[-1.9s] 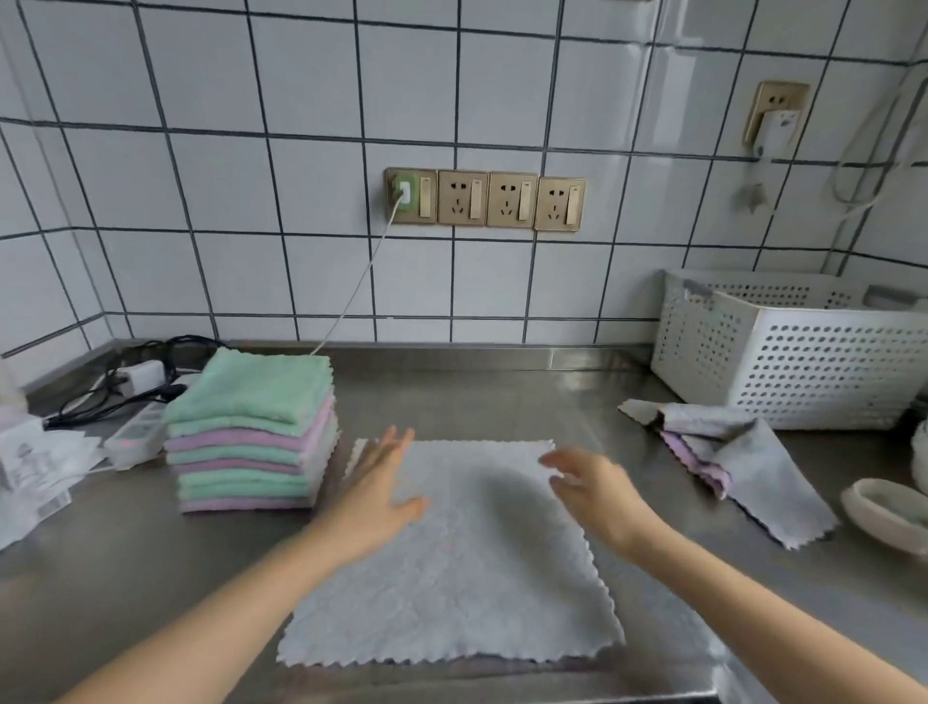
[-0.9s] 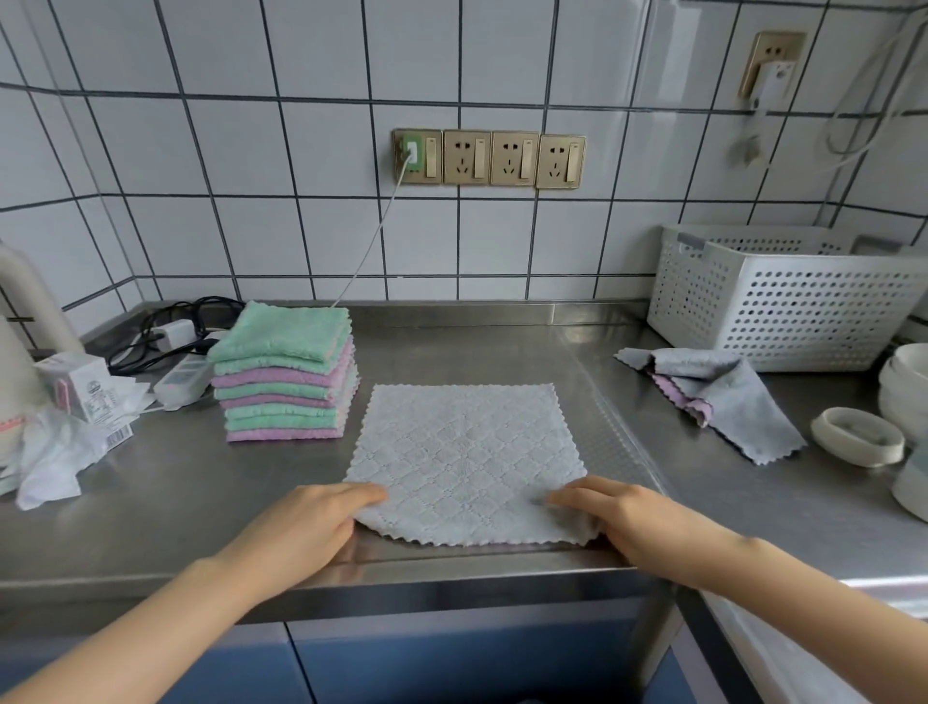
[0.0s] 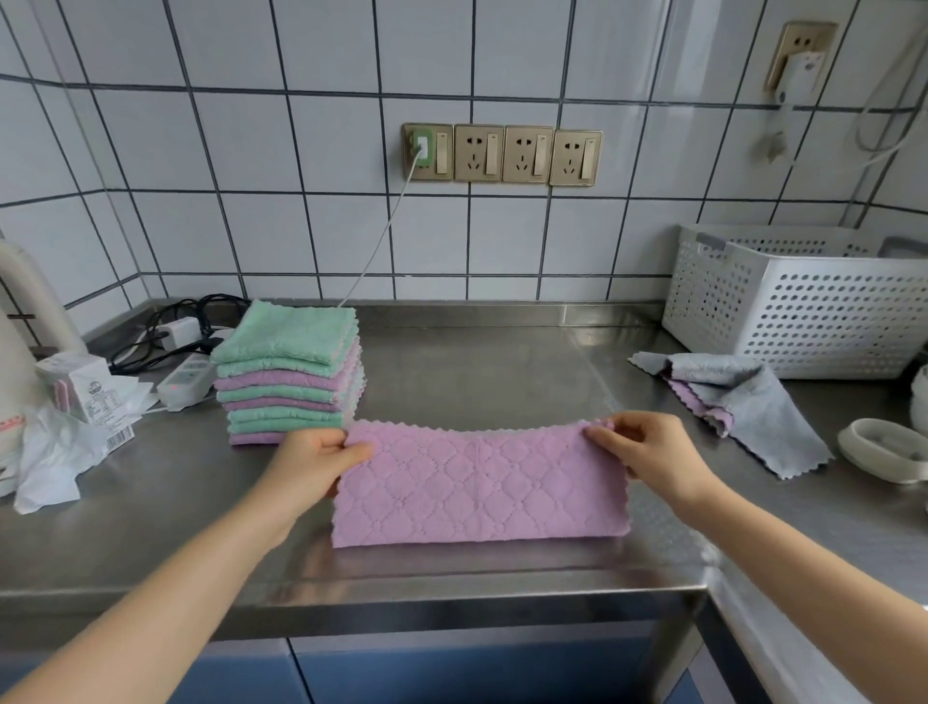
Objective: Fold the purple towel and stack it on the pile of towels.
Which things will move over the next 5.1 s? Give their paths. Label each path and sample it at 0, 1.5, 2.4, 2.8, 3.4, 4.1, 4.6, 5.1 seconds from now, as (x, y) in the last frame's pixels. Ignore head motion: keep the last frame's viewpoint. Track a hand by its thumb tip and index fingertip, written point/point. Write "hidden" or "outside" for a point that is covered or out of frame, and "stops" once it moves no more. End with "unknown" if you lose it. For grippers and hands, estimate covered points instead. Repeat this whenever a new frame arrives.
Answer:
purple and grey towel: (481, 485) (472, 473) (486, 522) (477, 557) (451, 480) (450, 483) (453, 476) (345, 329)
left hand: (372, 451)/(365, 469) (434, 547)/(440, 490) (446, 554)/(484, 523) (416, 593)/(463, 545) (409, 486)/(392, 497) (422, 490)/(420, 454) (415, 458)/(386, 446) (303, 313)/(294, 286)
right hand: (589, 432)/(602, 452) (580, 519)/(547, 501) (605, 531)/(569, 494) (524, 582)/(488, 545) (497, 445)/(510, 466) (481, 460)/(485, 435) (502, 465)/(517, 459) (392, 345)/(407, 320)

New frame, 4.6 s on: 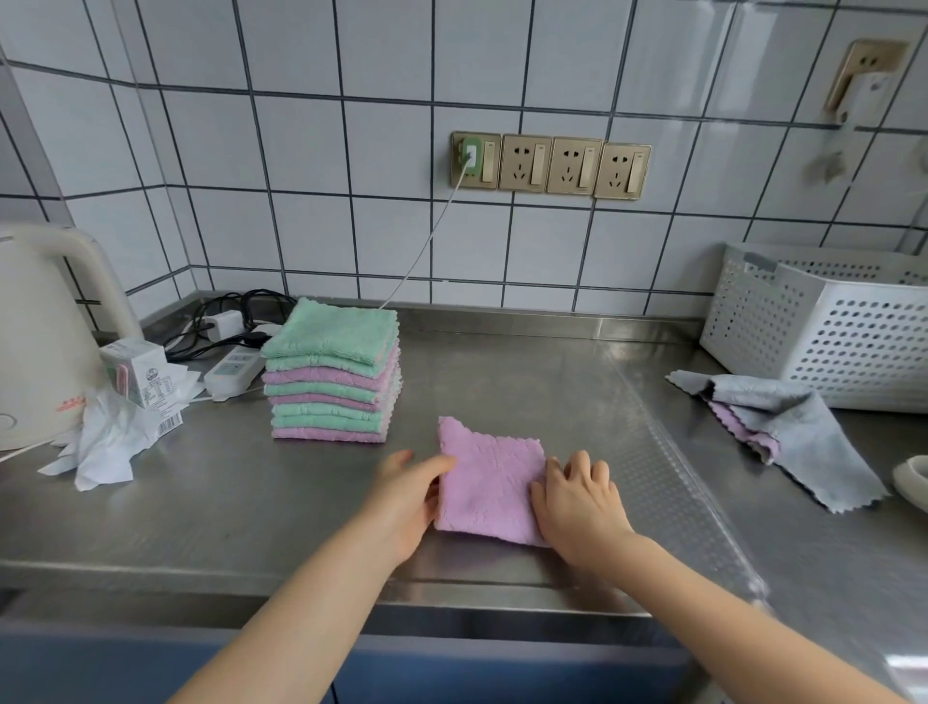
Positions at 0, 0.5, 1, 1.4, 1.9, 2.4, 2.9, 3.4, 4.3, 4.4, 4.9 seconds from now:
purple and grey towel: (490, 485) (394, 332) (339, 332) (340, 330) (333, 322) stops
purple and grey towel: (783, 428) (783, 428) (783, 428) (783, 428) (783, 428) (783, 428) (748, 428) (746, 423) (598, 391) (569, 395) (534, 360)
left hand: (455, 464)/(424, 450) (355, 314)/(348, 288) (300, 322)/(293, 298) (303, 319)/(310, 309) (340, 313)/(351, 288) (604, 418)/(617, 413) (775, 455)/(779, 455) (787, 462)/(789, 446) (538, 298)/(533, 300) (511, 304)/(512, 297) (440, 235)/(444, 248)
right hand: (540, 478)/(554, 472) (438, 350)/(453, 327) (385, 333)/(367, 310) (374, 329)/(374, 313) (465, 385)/(458, 365) (759, 453)/(750, 442) (829, 472)/(832, 479) (823, 462)/(833, 469) (835, 282)/(814, 286) (819, 277)/(794, 287) (722, 254)/(711, 269)

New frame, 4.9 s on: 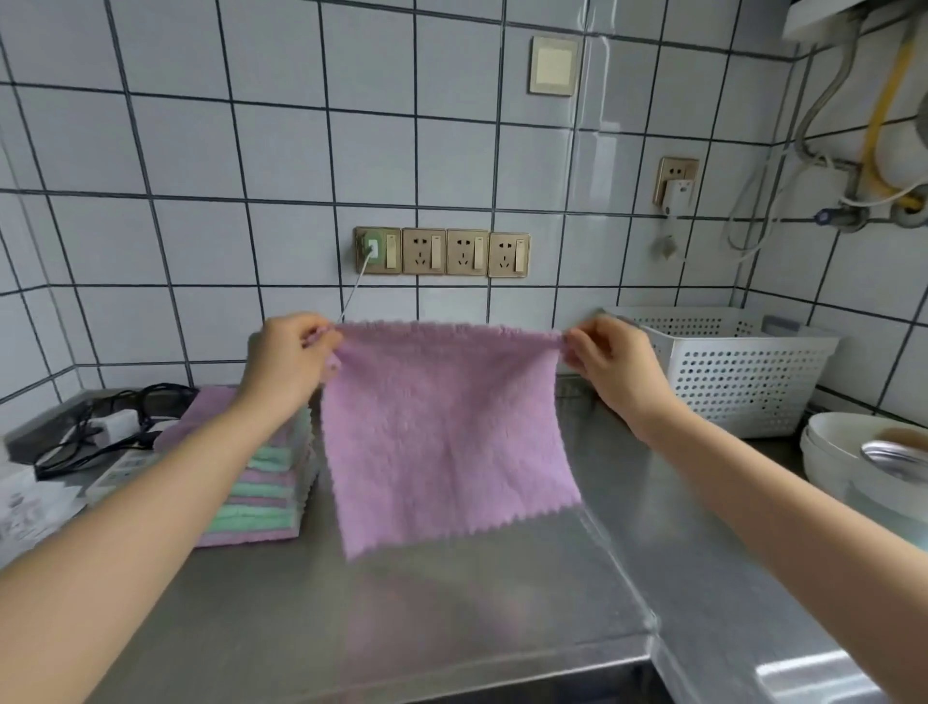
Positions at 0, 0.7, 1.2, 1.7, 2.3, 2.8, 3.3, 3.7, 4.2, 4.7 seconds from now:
purple and grey towel: (445, 431) (429, 525) (426, 564) (424, 548) (426, 545) (425, 544) (425, 544) (427, 550) (467, 595) (434, 630)
left hand: (335, 332)/(339, 344) (314, 597)/(342, 566) (294, 658)/(313, 655) (316, 511)/(313, 519) (312, 502)/(302, 519) (370, 565)/(372, 518) (382, 605)/(380, 557) (374, 604)/(356, 550) (435, 616)/(486, 590) (370, 650)/(425, 614)
right hand: (572, 334)/(565, 347) (554, 578)/(531, 552) (589, 600)/(590, 615) (522, 488)/(531, 513) (529, 492)/(536, 514) (531, 541)/(516, 513) (536, 579)/(506, 561) (526, 561)/(516, 559) (523, 573)/(498, 576) (485, 628)/(463, 615)

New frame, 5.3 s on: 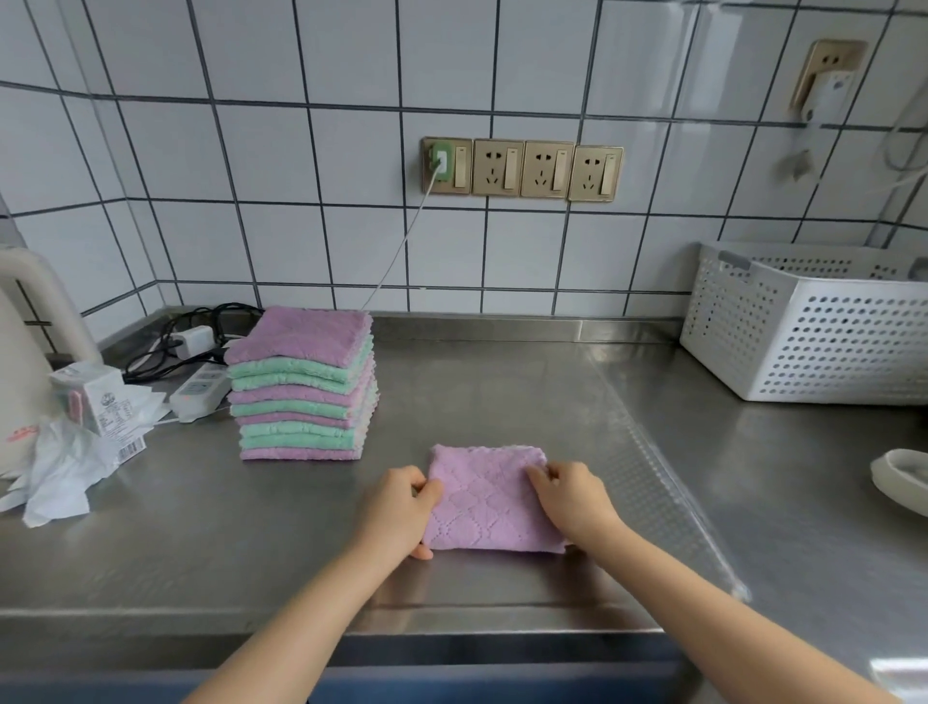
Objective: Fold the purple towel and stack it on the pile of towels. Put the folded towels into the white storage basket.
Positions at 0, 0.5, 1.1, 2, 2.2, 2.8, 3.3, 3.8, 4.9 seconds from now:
purple and grey towel: (490, 499) (488, 495) (482, 499) (402, 364) (321, 271) (313, 338) (311, 343) (316, 312) (316, 312)
left hand: (435, 479)/(429, 506) (431, 478)/(426, 494) (438, 504)/(432, 464) (356, 342)/(352, 312) (273, 242)/(265, 218) (278, 332)/(273, 309) (287, 341)/(271, 309) (250, 301)/(246, 277) (750, 252)/(730, 258)
right hand: (531, 464)/(544, 499) (535, 463)/(544, 475) (527, 502)/(533, 457) (451, 383)/(458, 388) (363, 293)/(370, 295) (351, 347)/(351, 347) (353, 351)/(354, 359) (418, 327)/(416, 330) outside

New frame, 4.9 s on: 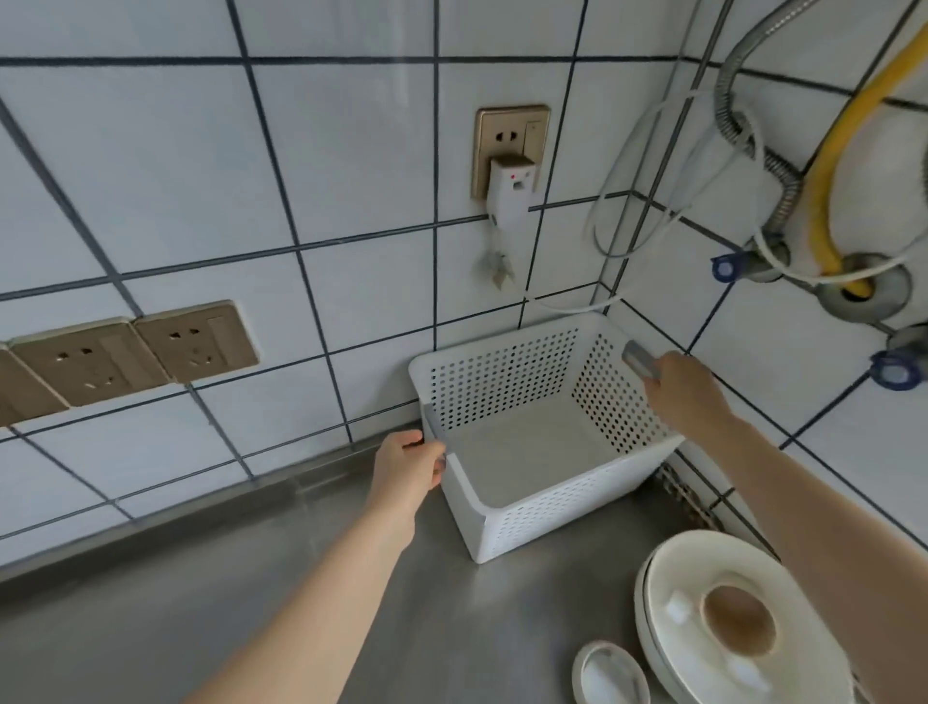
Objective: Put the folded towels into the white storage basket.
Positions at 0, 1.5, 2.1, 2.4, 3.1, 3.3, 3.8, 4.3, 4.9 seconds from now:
white storage basket: (539, 433) (254, 676) outside outside stops
left hand: (440, 446)/(426, 436) outside outside outside outside outside outside outside unknown
right hand: (653, 378)/(661, 382) (420, 577)/(420, 551) (318, 659)/(315, 626) outside outside outside outside outside outside

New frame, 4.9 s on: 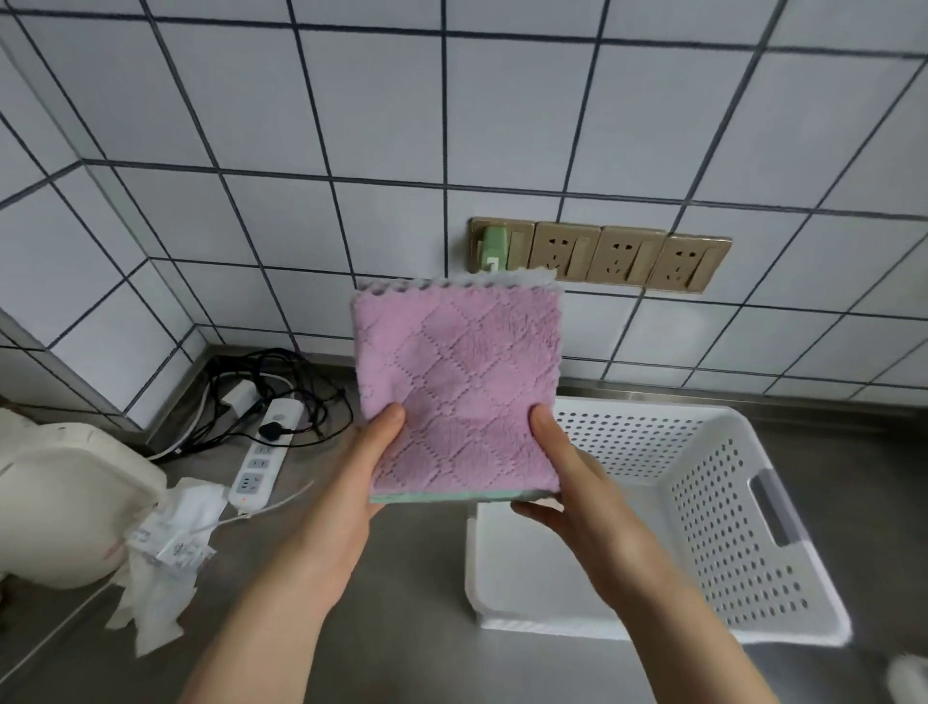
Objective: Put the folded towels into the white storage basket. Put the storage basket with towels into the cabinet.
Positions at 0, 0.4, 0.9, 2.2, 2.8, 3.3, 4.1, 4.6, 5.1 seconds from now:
purple and grey towel: (458, 386) (621, 451) (585, 495) (560, 480) stops
stack of green and purple towels: (460, 414) (625, 501) (580, 505) (566, 501) stops
white storage basket: (652, 523) (652, 523) (652, 523) (652, 523) (607, 522) (591, 547) (407, 616) outside outside
left hand: (407, 411)/(412, 391) (594, 460)/(585, 493) (560, 507)/(555, 508) (556, 477)/(564, 438) (478, 488)/(467, 459) (465, 489)/(460, 523) outside outside unknown
right hand: (534, 411)/(495, 431) (678, 475)/(649, 517) (616, 542)/(615, 535) (698, 466)/(681, 450) (780, 483)/(776, 467) (775, 491)/(760, 503) (542, 484)/(547, 516) (187, 614)/(189, 654) outside

